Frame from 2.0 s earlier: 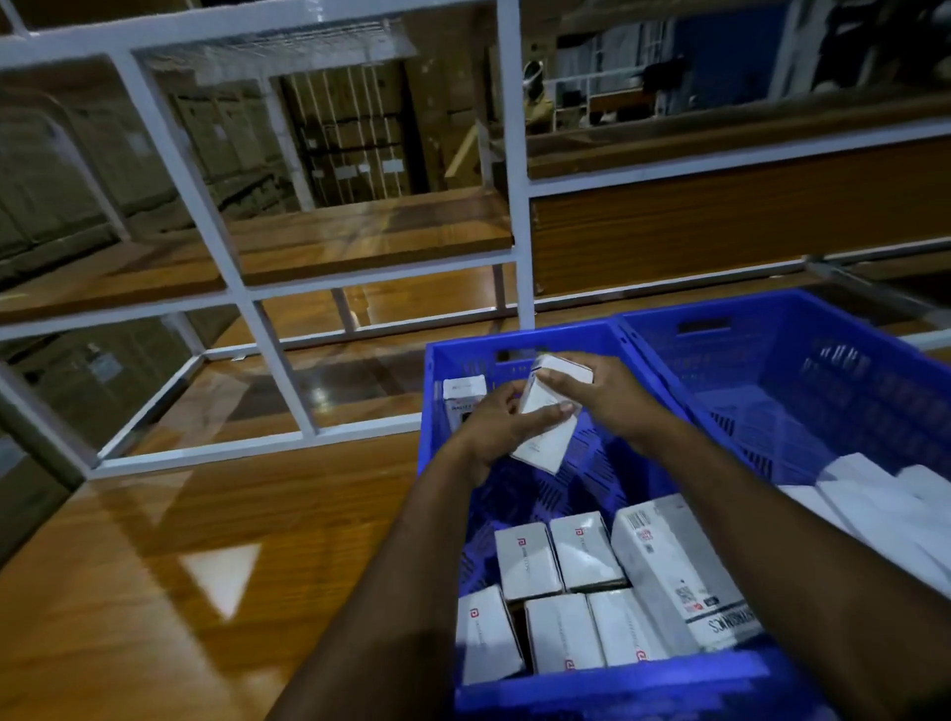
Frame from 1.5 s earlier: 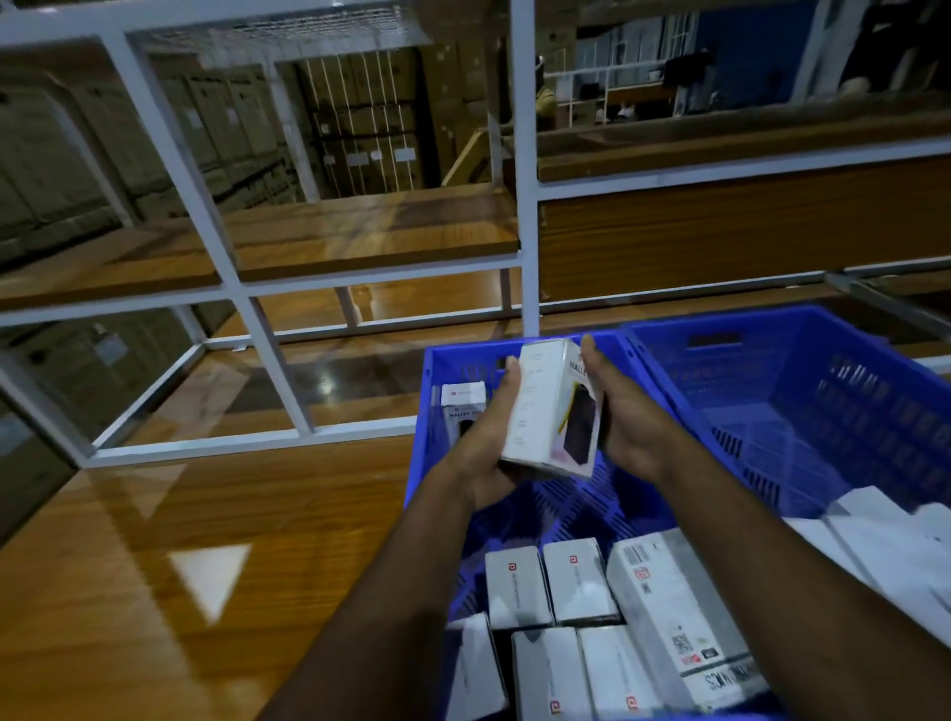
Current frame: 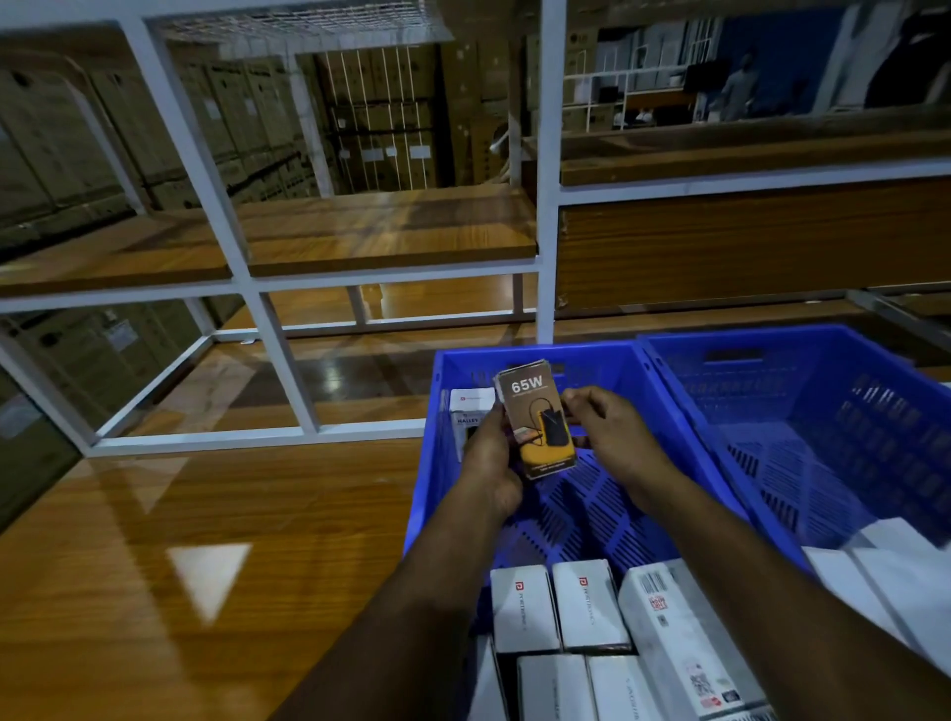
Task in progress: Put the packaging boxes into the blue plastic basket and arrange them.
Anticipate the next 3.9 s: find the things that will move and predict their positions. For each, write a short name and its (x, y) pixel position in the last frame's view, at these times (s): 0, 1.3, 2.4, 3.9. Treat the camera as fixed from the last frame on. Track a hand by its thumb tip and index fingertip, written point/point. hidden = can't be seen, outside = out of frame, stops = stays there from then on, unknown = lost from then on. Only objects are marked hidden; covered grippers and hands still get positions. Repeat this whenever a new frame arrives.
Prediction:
white Halley 20K power bank box: (687, 639) (687, 639) (687, 639) (588, 444)
left hand: (507, 404)/(536, 409) (499, 439)/(488, 425) (544, 462)/(534, 476) (537, 388)/(576, 415)
right hand: (567, 390)/(555, 403) (521, 436)/(536, 429) (572, 534)/(606, 538) (615, 392)/(589, 428)

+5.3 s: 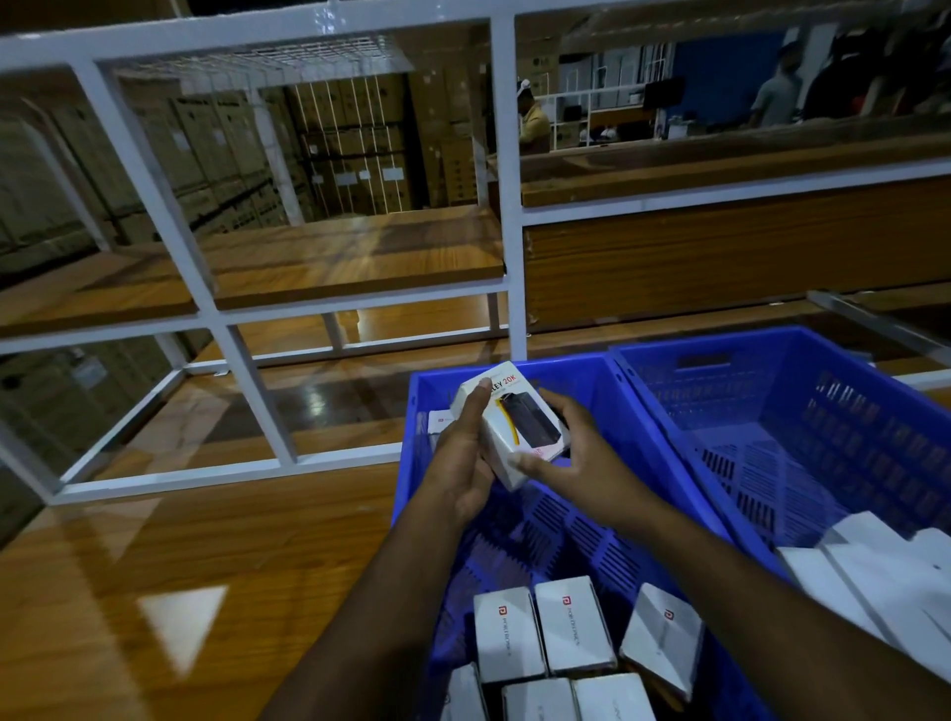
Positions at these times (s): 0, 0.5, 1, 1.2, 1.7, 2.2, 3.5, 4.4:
white Halley 20K power bank box: (514, 422) (536, 400) (561, 401) (573, 421) (571, 427) (547, 425) stops
white Halley 20K power bank box: (663, 639) (663, 639) (663, 639) (663, 639) (663, 639) (663, 639) (664, 637) (596, 443)
left hand: (499, 388)/(505, 397) (514, 393)/(500, 382) (521, 402)/(527, 388) (497, 416)/(498, 405) (465, 418)/(473, 418) (466, 417)/(467, 415) (546, 449)/(539, 459) (593, 463)/(579, 427)
right hand: (511, 461)/(530, 396) (580, 402)/(540, 396) (551, 439)/(586, 392) (547, 457)/(595, 421) (544, 462)/(600, 437) (530, 459)/(570, 442) (629, 643)/(632, 596) (578, 415)/(607, 401)

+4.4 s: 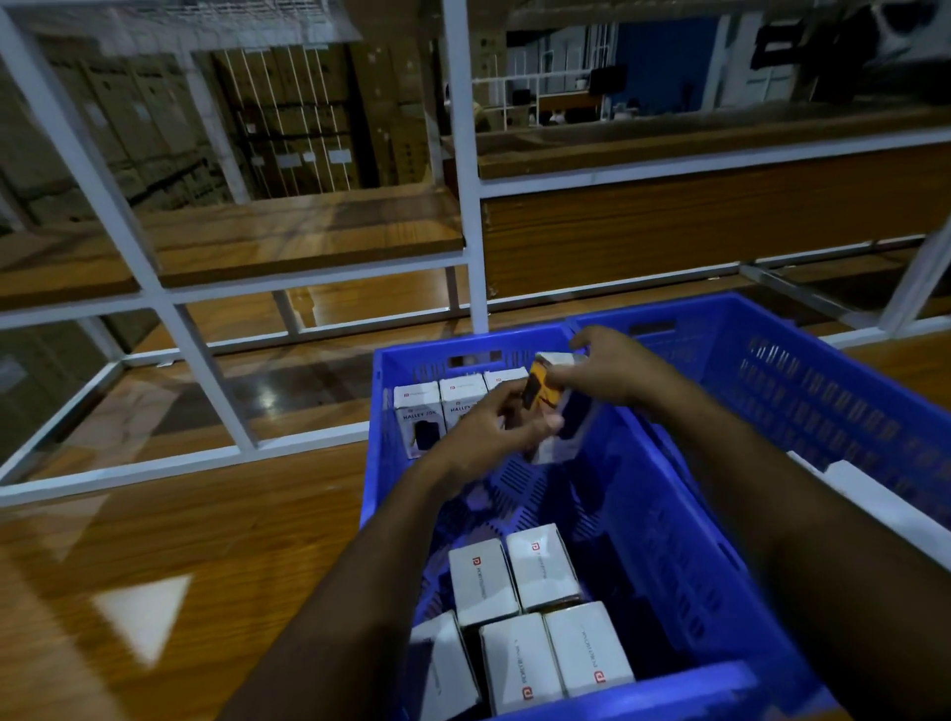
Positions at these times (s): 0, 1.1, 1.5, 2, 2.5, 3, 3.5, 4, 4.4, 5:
white Halley 20K power bank box: (557, 404) (488, 378) (499, 374) (509, 367) (474, 382) (475, 408) (460, 428) (431, 442) (420, 427) (420, 424)
left hand: (556, 417)/(542, 387) (486, 353)/(489, 364) (475, 360)/(499, 363) (454, 360)/(494, 406) (472, 378)/(471, 372) (494, 387)/(486, 381) (377, 386)/(383, 375) (374, 392)/(378, 385) (376, 392)/(381, 385) (407, 383)/(403, 376)
right hand: (540, 373)/(567, 362) (516, 363)/(509, 352) (522, 355)/(517, 348) (515, 392)/(525, 341) (494, 394)/(505, 367) (487, 439)/(493, 400) (480, 458)/(491, 426) (454, 464)/(459, 446) (433, 465)/(456, 459) (448, 471)/(472, 452)

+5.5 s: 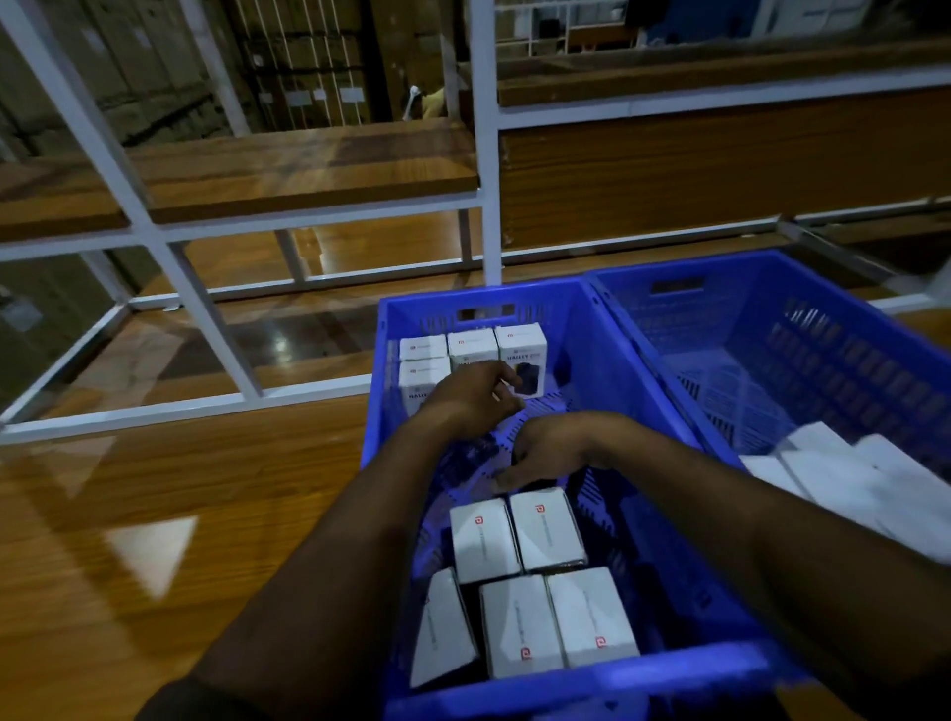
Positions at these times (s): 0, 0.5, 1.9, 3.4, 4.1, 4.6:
white Halley 20K power bank box: (547, 528) (567, 526) (520, 345) (499, 366) (516, 394) (479, 378)
left hand: (519, 398)/(516, 384) (517, 412)/(518, 393) (486, 338)/(523, 353) (500, 346)/(455, 315) (446, 332)/(402, 321) (431, 344)/(401, 317)
right hand: (485, 481)/(540, 476) (534, 488)/(552, 484) (553, 315)/(538, 320) (495, 401)/(511, 384) (498, 413)/(547, 378) (456, 404)/(506, 379)

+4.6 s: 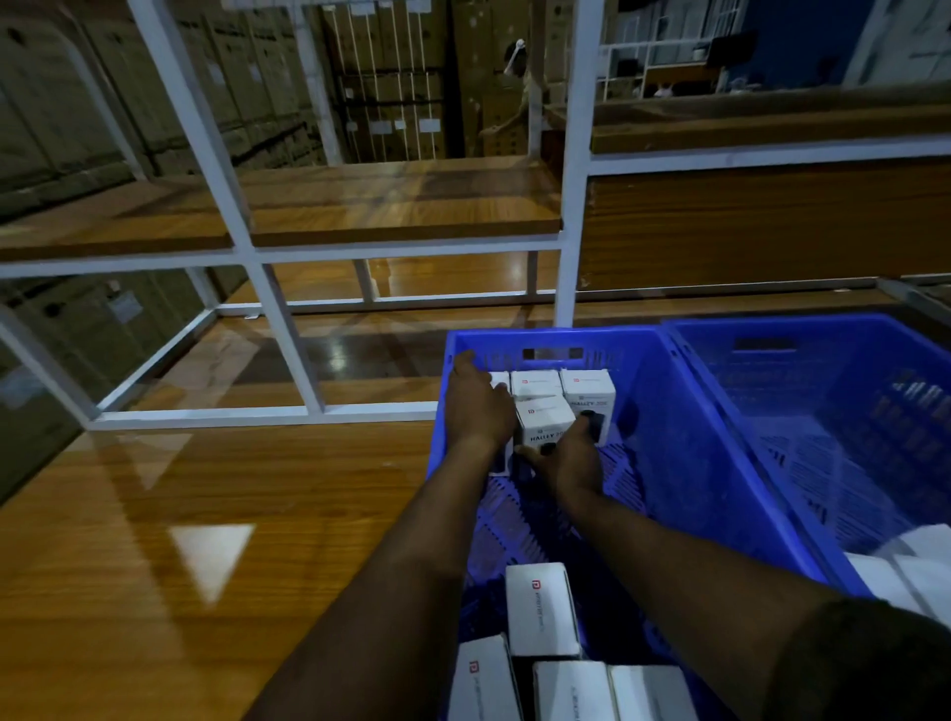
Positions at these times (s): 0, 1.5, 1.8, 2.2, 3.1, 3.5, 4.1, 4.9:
white Halley 20K power bank box: (544, 425) (551, 446) stops
white Halley 20K power bank box: (541, 610) (556, 608) (577, 516) (591, 421) (592, 384) (600, 388) (606, 371) (593, 400)
left hand: (498, 385)/(470, 353) (530, 408)/(522, 407) (540, 413)/(529, 421) (558, 391)/(554, 425) (584, 379)/(595, 402) (559, 363)/(613, 416) (557, 367)/(565, 364) (588, 390)/(580, 377)
right hand: (515, 447)/(569, 427) (510, 587)/(532, 551) (579, 471)/(590, 476) (620, 420)/(601, 412) (655, 360)/(611, 382) (624, 361)/(599, 363) (642, 365)/(581, 393) (554, 431)/(607, 402)

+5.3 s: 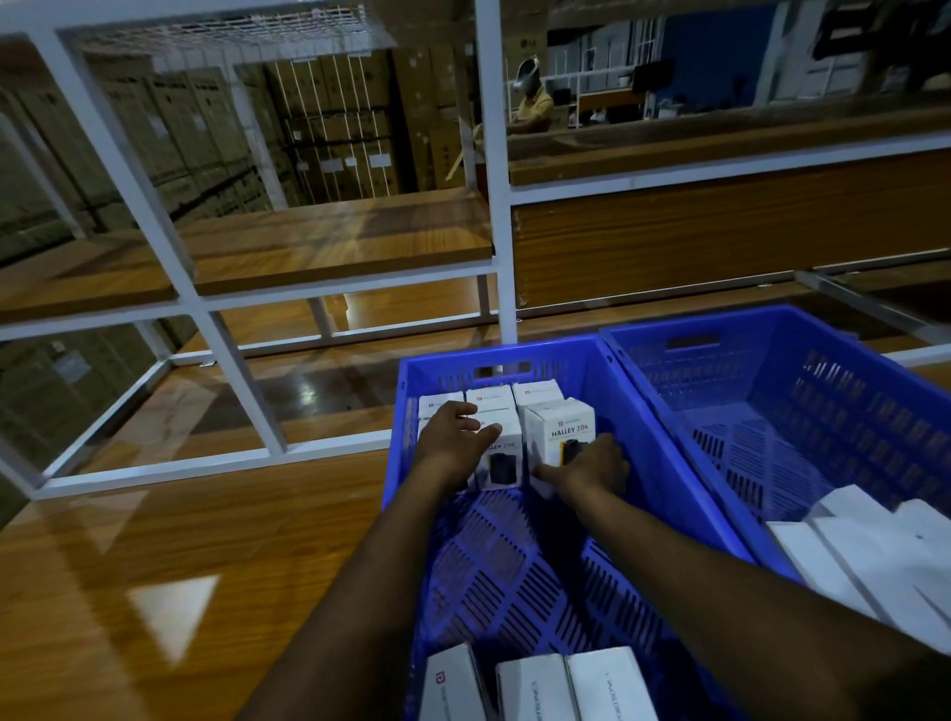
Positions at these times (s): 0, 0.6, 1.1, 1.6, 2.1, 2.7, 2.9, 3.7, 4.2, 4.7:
white Halley 20K power bank box: (560, 440) (552, 435) (547, 438) (540, 446) (540, 446) hidden hidden hidden hidden hidden
white Halley 20K power bank box: (455, 685) (455, 685) (455, 685) (455, 685) (442, 720) (506, 467) (523, 454) (514, 419) (513, 423) (501, 430)
left hand: (498, 423)/(475, 410) (495, 424)/(477, 411) (494, 427)/(478, 415) (488, 426)/(475, 420) (481, 419)/(481, 430) (501, 408)/(504, 432) (538, 449)/(519, 428) (485, 399)/(498, 399) (515, 404)/(516, 399) (498, 409)/(509, 408)
right hand: (531, 466)/(596, 448) (523, 456)/(561, 451) (538, 459)/(553, 452) (491, 493)/(512, 501) outside/(415, 648) (524, 407)/(523, 435) (548, 392)/(539, 426) (539, 390)/(539, 394) (547, 398)/(536, 386) (505, 423)/(515, 406)

